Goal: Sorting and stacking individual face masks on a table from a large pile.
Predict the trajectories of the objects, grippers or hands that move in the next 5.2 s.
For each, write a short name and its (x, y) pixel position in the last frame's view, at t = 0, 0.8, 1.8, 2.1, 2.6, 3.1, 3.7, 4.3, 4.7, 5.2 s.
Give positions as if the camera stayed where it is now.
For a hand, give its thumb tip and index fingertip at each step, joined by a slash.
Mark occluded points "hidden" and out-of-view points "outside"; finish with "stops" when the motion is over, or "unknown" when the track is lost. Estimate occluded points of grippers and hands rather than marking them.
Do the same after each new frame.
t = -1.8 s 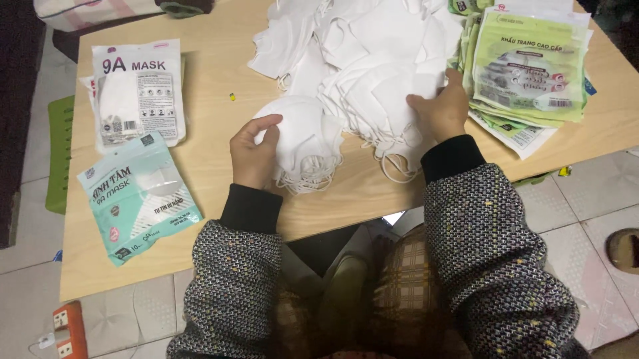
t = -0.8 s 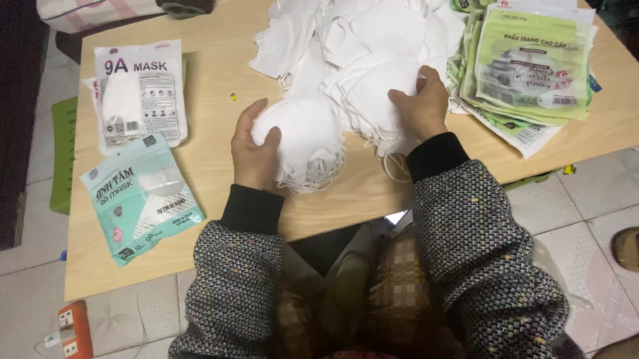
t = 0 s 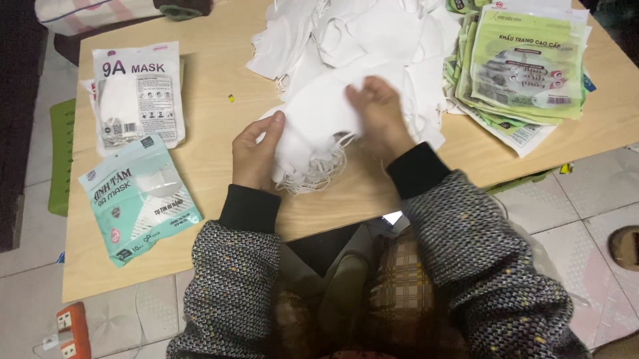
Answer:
stack of white face masks: (304, 148) (302, 137) (308, 137) (307, 139) (306, 133) (308, 153) (310, 127) (234, 96) (241, 98) (273, 120)
bundle of white face masks: hidden hidden hidden hidden hidden hidden hidden (297, 155) (340, 111) (390, 99)
white folded face mask: (318, 112) (302, 129) hidden hidden hidden hidden hidden hidden hidden hidden
white folded face mask: hidden (374, 86) (307, 129) hidden hidden hidden hidden hidden hidden hidden
white folded face mask: hidden hidden (379, 100) (385, 89) (371, 90) (319, 118) (311, 117) hidden hidden hidden
left hand: (281, 115)/(279, 116) (277, 132)/(275, 107) (285, 127)/(288, 124) (280, 127)/(280, 121) (279, 122)/(282, 115) (283, 108)/(298, 112) (285, 113)/(286, 115) (204, 111)/(176, 97) (212, 113)/(187, 97) (250, 117)/(225, 90)
right hand: (347, 85)/(356, 87) (394, 74)/(403, 76) (396, 94)/(416, 76) (410, 70)/(415, 60) (400, 65)/(410, 54) (351, 86)/(358, 85) (343, 90)/(351, 87) (294, 156)/(327, 103) (342, 109)/(368, 69) (406, 94)/(432, 73)

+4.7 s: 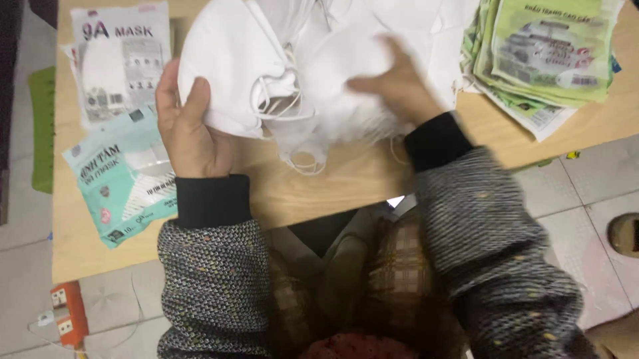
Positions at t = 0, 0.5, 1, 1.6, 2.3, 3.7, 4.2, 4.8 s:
stack of white face masks: (236, 68) (272, 93) (273, 96) (266, 96) (209, 81) (289, 106) (285, 102) (218, 83)
bundle of white face masks: (349, 85) (404, 72) (398, 72) (409, 73) stops
white folded face mask: hidden hidden (410, 60) (380, 53) (212, 78) hidden hidden hidden
white folded face mask: hidden hidden hidden (308, 135) (288, 132) (317, 49) (290, 95) hidden
left hand: (203, 83)/(174, 65) (246, 90)/(218, 57) (249, 95)/(251, 81) (242, 92)/(247, 79) (179, 91)/(167, 77) (254, 101)/(255, 100) (277, 95)/(265, 103) (192, 98)/(129, 55)
right hand: (348, 83)/(377, 38) (416, 68)/(446, 46) (435, 64)/(456, 45) (418, 37)/(435, 34) (288, 149)/(289, 125) (341, 69)/(338, 60) (296, 123)/(292, 122) (305, 135)/(308, 119)

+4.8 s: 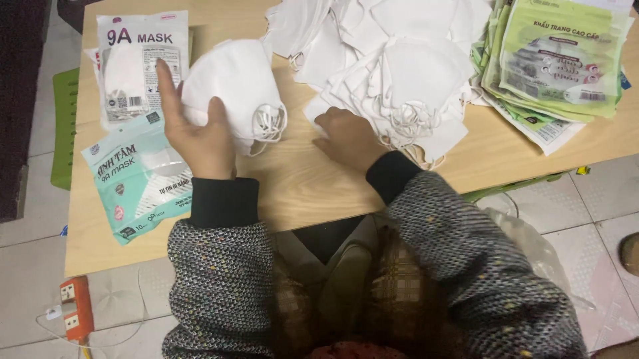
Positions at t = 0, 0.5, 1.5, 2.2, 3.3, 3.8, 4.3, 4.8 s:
stack of white face masks: (236, 90) (255, 103) (313, 127) stops
white folded face mask: (321, 110) (307, 85) (315, 122) hidden hidden hidden hidden hidden
white folded face mask: hidden hidden (420, 73) (315, 108) hidden hidden hidden hidden
white folded face mask: hidden hidden hidden (424, 71) (314, 115) hidden hidden hidden
white folded face mask: hidden hidden hidden hidden hidden (422, 67) (314, 117) (311, 118)
left hand: (211, 103)/(156, 63) (239, 100)/(239, 95) (293, 114)/(297, 116) (313, 108)/(312, 100) (305, 109)/(270, 81) (296, 121)/(308, 108) (302, 105)/(306, 114) (288, 112)/(268, 77)
right hand: (316, 142)/(319, 126) (318, 91)/(320, 84) (423, 97)/(417, 87) (330, 129)/(326, 125) (319, 138)/(316, 138) (412, 92)/(413, 82) (318, 142)/(317, 131) (396, 109)/(404, 83)

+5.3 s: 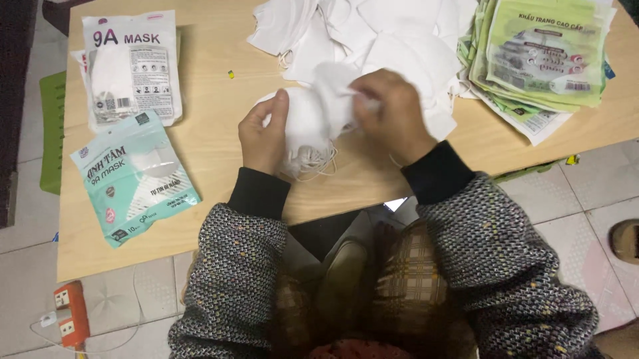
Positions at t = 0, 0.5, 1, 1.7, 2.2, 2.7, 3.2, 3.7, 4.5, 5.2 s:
stack of white face masks: (302, 125) (304, 126) (310, 134) (315, 138) (302, 126) (303, 125) (299, 133) (312, 128) (305, 126) (303, 123)
white folded face mask: (337, 95) (304, 121) hidden hidden hidden hidden hidden hidden hidden hidden
white folded face mask: hidden (403, 61) (383, 64) (321, 125) (304, 116) (305, 114) (342, 89) (315, 120) hidden hidden
white folded face mask: hidden hidden hidden hidden hidden hidden hidden (413, 64) (404, 59) (302, 114)
left hand: (283, 94)/(291, 101) (272, 106)/(278, 101) (282, 119)/(282, 97) (283, 97)/(300, 104) (260, 95)/(275, 99) (257, 96)/(277, 98) (266, 95)/(282, 115) (291, 113)/(286, 93) (276, 108)/(281, 100) (282, 114)/(276, 102)
right hand: (359, 96)/(352, 87) (373, 81)/(377, 68) (396, 57)/(399, 56) (324, 116)/(321, 92) (334, 123)/(334, 101) (341, 111)/(343, 99) (377, 64)/(381, 61) (369, 85)/(366, 84) (415, 64)/(430, 52) (417, 87)/(428, 64)

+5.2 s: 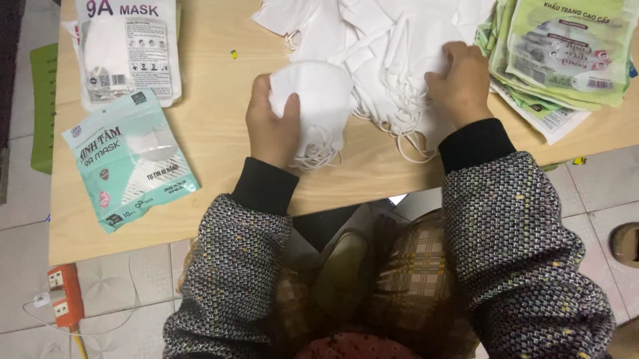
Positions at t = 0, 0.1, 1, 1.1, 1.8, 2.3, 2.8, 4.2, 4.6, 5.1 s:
white folded face mask: (424, 52) (422, 53) (314, 101) hidden hidden hidden hidden hidden hidden hidden
white folded face mask: hidden hidden (425, 53) (432, 42) (319, 102) (316, 106) hidden hidden hidden hidden
white folded face mask: hidden hidden hidden hidden hidden (422, 56) (416, 45) (313, 107) hidden hidden
white folded face mask: hidden hidden hidden hidden hidden hidden hidden (408, 37) (325, 102) (315, 104)
left hand: (290, 97)/(284, 83) (289, 103)/(260, 51) (292, 98)/(302, 88) (290, 99)/(300, 88) (302, 86)/(308, 92) (288, 100)/(296, 79) (295, 89)/(299, 88) (281, 85)/(287, 80) (304, 82)/(298, 74) (287, 101)/(276, 53)
right hand: (431, 74)/(445, 49) (439, 72)/(444, 54) (459, 67)/(451, 53) (463, 55)/(463, 36) (356, 120)/(344, 88) (431, 79)/(428, 67) (444, 56)/(423, 42) (432, 60)/(415, 41) (352, 116)/(337, 108) (414, 96)/(415, 80)

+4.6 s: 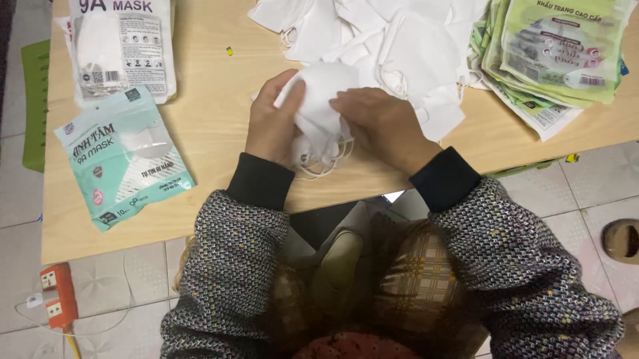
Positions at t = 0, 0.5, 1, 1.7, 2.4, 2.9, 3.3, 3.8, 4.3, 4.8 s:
stack of white face masks: (315, 116) (312, 110) (315, 114) (315, 115) (316, 117) (319, 111) (317, 114) (316, 116) (320, 129) (323, 124)
white folded face mask: (419, 55) (417, 49) (419, 54) (414, 62) (323, 103) (321, 104) hidden hidden hidden hidden
white folded face mask: hidden hidden hidden hidden hidden (420, 52) (415, 48) (401, 41) (330, 110) (329, 116)
left hand: (301, 80)/(295, 72) (284, 99)/(272, 51) (289, 96)/(298, 85) (290, 93)/(296, 85) (288, 93)/(291, 84) (287, 96)/(298, 84) (289, 97)/(299, 86) (293, 91)/(297, 88) (296, 89)/(299, 87) (301, 89)/(305, 88)
right hand: (349, 114)/(334, 106) (410, 95)/(412, 79) (423, 77)/(420, 79) (425, 72)/(424, 74) (357, 106)/(355, 89) (415, 86)/(413, 71) (414, 78)/(411, 78) (412, 65)/(412, 61) (358, 93)/(357, 79) (355, 107)/(361, 92)

